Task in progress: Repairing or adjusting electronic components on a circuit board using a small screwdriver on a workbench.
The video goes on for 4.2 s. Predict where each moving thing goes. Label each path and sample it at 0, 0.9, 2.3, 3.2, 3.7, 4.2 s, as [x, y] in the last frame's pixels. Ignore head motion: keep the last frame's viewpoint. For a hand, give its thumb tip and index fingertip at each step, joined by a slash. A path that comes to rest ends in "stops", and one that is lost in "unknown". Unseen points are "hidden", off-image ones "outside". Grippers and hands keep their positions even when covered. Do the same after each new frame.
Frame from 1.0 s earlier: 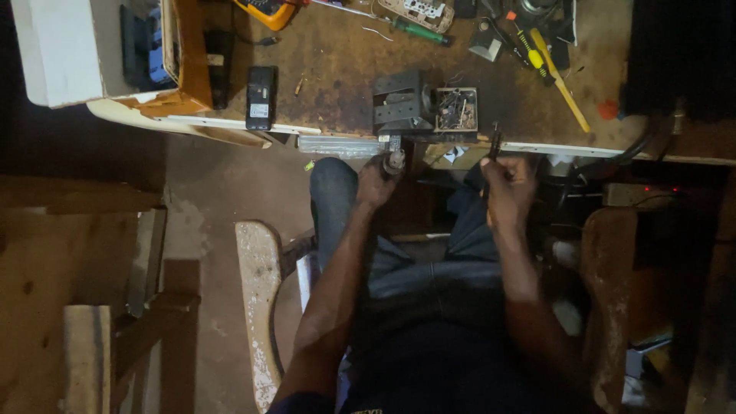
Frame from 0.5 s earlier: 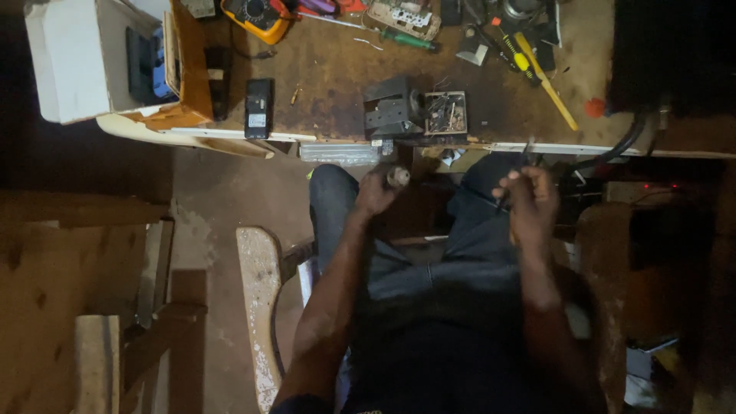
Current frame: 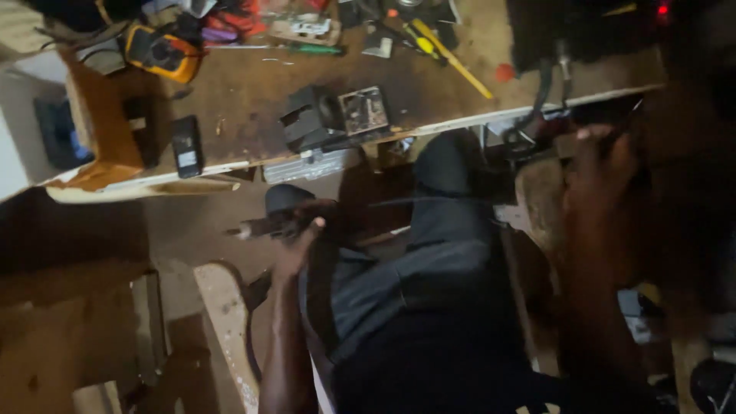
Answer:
handheld rotary tool: [279, 225] [564, 48] hidden hidden hidden hidden
thin dark screwdriver: [515, 108] [650, 44] hidden hidden hidden hidden
left hand: [323, 216]/[323, 204] [588, 93]/[574, 85] [546, 167]/[529, 173] [278, 204]/[281, 200] [331, 165]/[296, 157] [328, 162]/[301, 156]
right hand: [588, 132]/[587, 133] [621, 44]/[633, 41] [665, 71]/[690, 41] [401, 80]/[381, 59] [344, 116]/[332, 74] [328, 137]/[298, 81]

